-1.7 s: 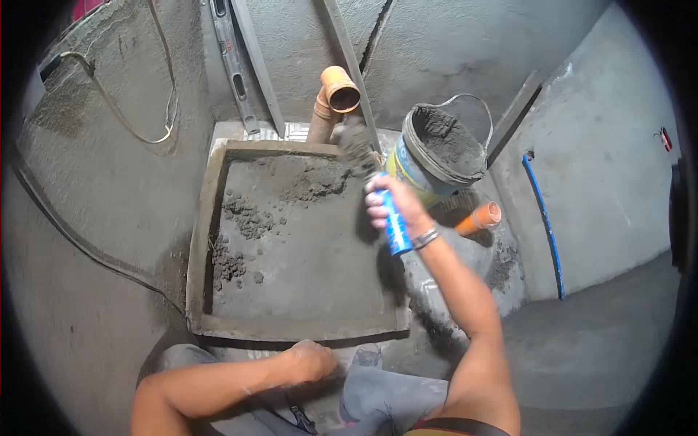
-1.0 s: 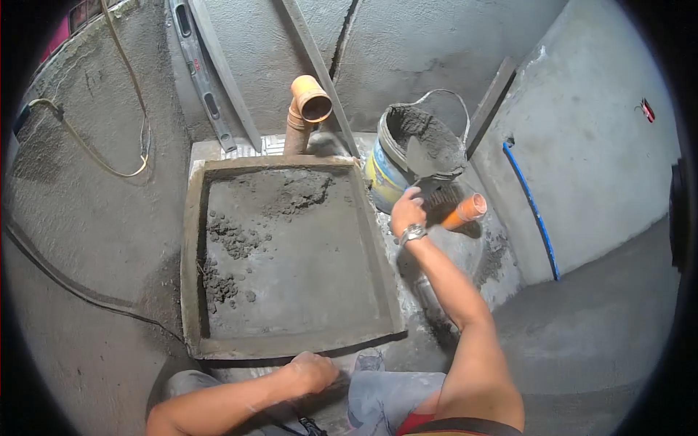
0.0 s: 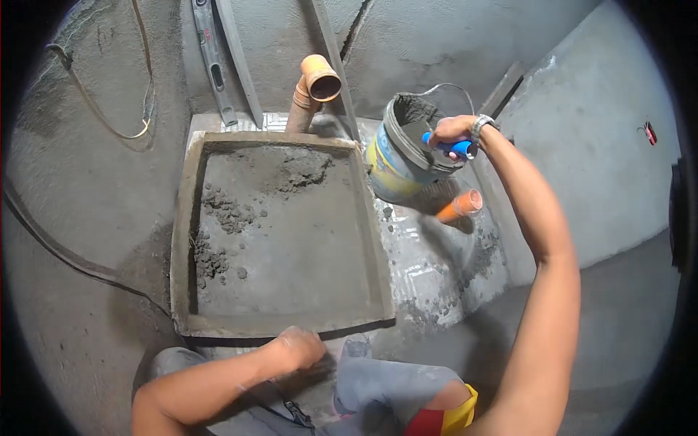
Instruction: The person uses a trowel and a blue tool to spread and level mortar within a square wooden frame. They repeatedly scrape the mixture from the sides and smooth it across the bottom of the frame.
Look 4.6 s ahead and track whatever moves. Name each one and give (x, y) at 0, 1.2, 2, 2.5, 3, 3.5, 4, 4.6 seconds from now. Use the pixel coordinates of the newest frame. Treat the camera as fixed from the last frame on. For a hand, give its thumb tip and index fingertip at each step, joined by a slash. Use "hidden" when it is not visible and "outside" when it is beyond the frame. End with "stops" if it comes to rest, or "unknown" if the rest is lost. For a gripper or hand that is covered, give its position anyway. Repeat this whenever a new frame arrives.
blue-handled trowel: (430, 138) (275, 219) (250, 219) (250, 251) (244, 268) (274, 250) (244, 266) (205, 267)
left hand: (306, 361)/(308, 355) (311, 363)/(313, 359) (316, 362)/(317, 359) (313, 362)/(313, 358) (310, 363)/(314, 360) (310, 364)/(314, 361) (318, 386)/(326, 379) (317, 382)/(322, 376)
right hand: (433, 143)/(442, 148) (278, 238)/(287, 232) (260, 233)/(266, 225) (268, 260)/(271, 251) (263, 281)/(268, 270) (288, 262)/(298, 251) (239, 272)/(248, 282) (196, 273)/(200, 279)

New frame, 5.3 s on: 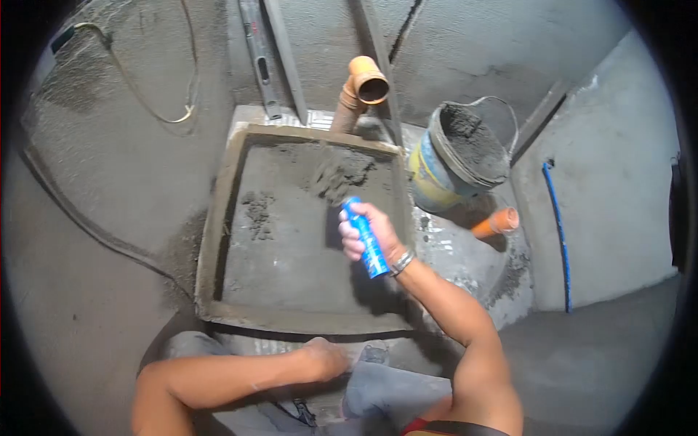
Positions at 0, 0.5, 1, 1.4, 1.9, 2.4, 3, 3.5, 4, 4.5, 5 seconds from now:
blue-handled trowel: (350, 207) (480, 163) (303, 212) (312, 245) (261, 261) (245, 242) (366, 188) (468, 189) (299, 234) (269, 279) (250, 268)
left hand: (328, 371)/(329, 369) (327, 369)/(328, 367) (326, 367)/(327, 364) (326, 369)/(333, 364) (336, 385)/(338, 381) (332, 383)/(335, 379) (326, 372)/(332, 368) (331, 369)/(331, 368) (324, 373)/(329, 370) (336, 387)/(337, 386) (331, 385)/(331, 381)
right hand: (357, 204)/(348, 218) (476, 165)/(485, 165) (304, 224)/(315, 219) (314, 255)/(320, 257) (255, 263)/(259, 271) (238, 245)/(242, 254) (377, 178)/(364, 193) (461, 203)/(472, 201) (301, 249)/(311, 243) (264, 287)/(272, 295) (247, 272)/(252, 283)

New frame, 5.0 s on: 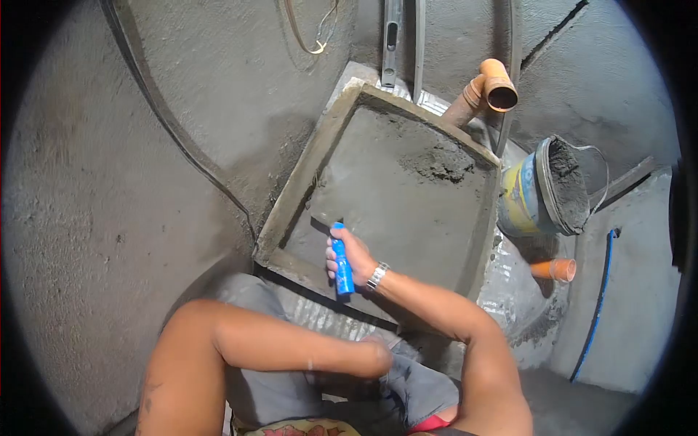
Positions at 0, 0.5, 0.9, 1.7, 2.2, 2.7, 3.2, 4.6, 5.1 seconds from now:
blue-handled trowel: (337, 230) (351, 245) (319, 246) (391, 198) (436, 201) (439, 201) (416, 203) hidden hidden
left hand: (362, 368)/(364, 364) (368, 365)/(372, 362) (363, 377)/(369, 373) (357, 366)/(367, 362) (375, 368)/(374, 359) (381, 358)/(379, 354) (424, 300)/(430, 290) unknown
right hand: (332, 232)/(332, 245) (351, 255)/(357, 264) (311, 252)/(316, 262) (400, 215)/(408, 208) (428, 208)/(437, 212) (430, 208)/(437, 217) (410, 216)/(414, 215) unknown

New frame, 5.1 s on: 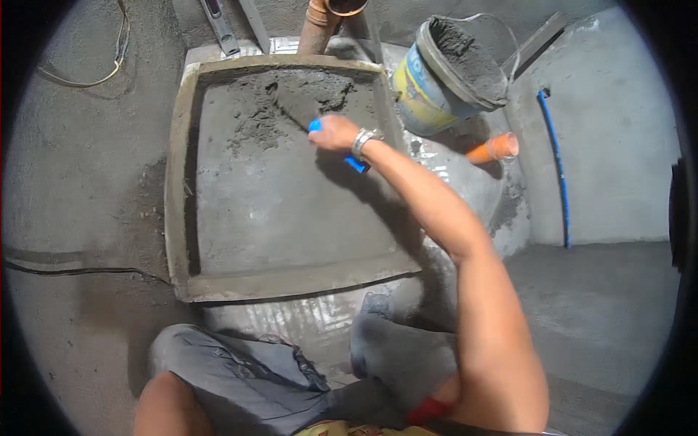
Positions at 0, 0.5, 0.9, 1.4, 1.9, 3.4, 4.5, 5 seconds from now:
blue-handled trowel: hidden (308, 115) (295, 117) (278, 126) (267, 129) (326, 151) (334, 122) (323, 120)

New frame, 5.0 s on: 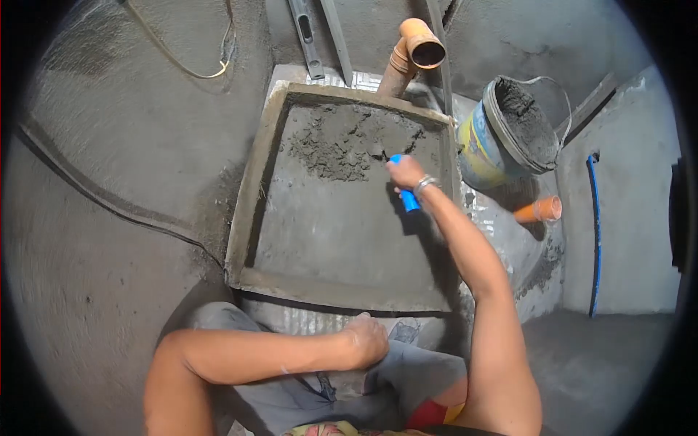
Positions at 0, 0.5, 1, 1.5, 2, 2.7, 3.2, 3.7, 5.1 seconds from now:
blue-handled trowel: (394, 160) (392, 172) (387, 178) (378, 155) (365, 171) (373, 148) (388, 153) (370, 166) (388, 155)
right hand: (388, 168)/(395, 180) (387, 177)/(396, 188) (383, 183)/(390, 192) (370, 166)/(379, 179) (364, 176)/(375, 184) (364, 155)/(371, 166) (375, 163)/(383, 173) (364, 175)/(372, 184) (377, 162)/(386, 173)

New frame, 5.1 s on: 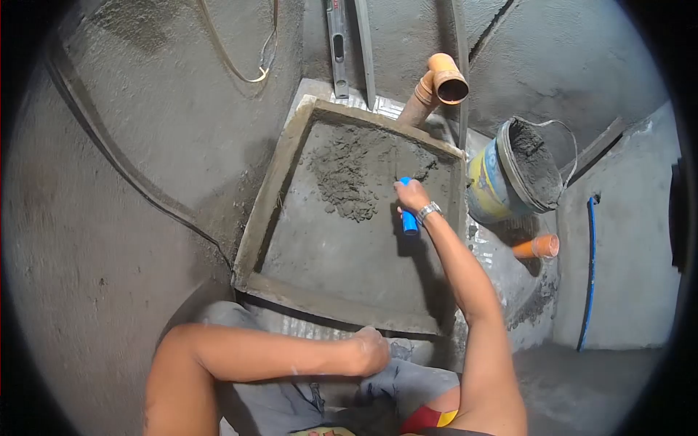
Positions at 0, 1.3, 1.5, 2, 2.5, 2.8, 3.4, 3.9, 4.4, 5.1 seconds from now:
blue-handled trowel: (405, 182) (390, 210) (385, 200) (384, 185) (396, 210) (387, 187) (382, 189) (389, 194) (383, 188) (385, 200)
left hand: (369, 362)/(368, 356) (369, 359)/(369, 355) (364, 363)/(364, 359) (359, 363)/(364, 355) (369, 350)/(370, 345) (372, 340)/(381, 328) (365, 330)/(369, 315) (366, 331)/(371, 319) (369, 329)/(371, 321) (371, 327)/(373, 316)
right hand: (394, 187)/(401, 199) (387, 204)/(388, 216) (379, 205)/(388, 213) (380, 193)/(390, 198) (409, 231)/(405, 212) (394, 218)/(397, 194) (395, 205)/(394, 183) (402, 213)/(399, 194) (394, 207)/(392, 185) (392, 219)/(396, 201)

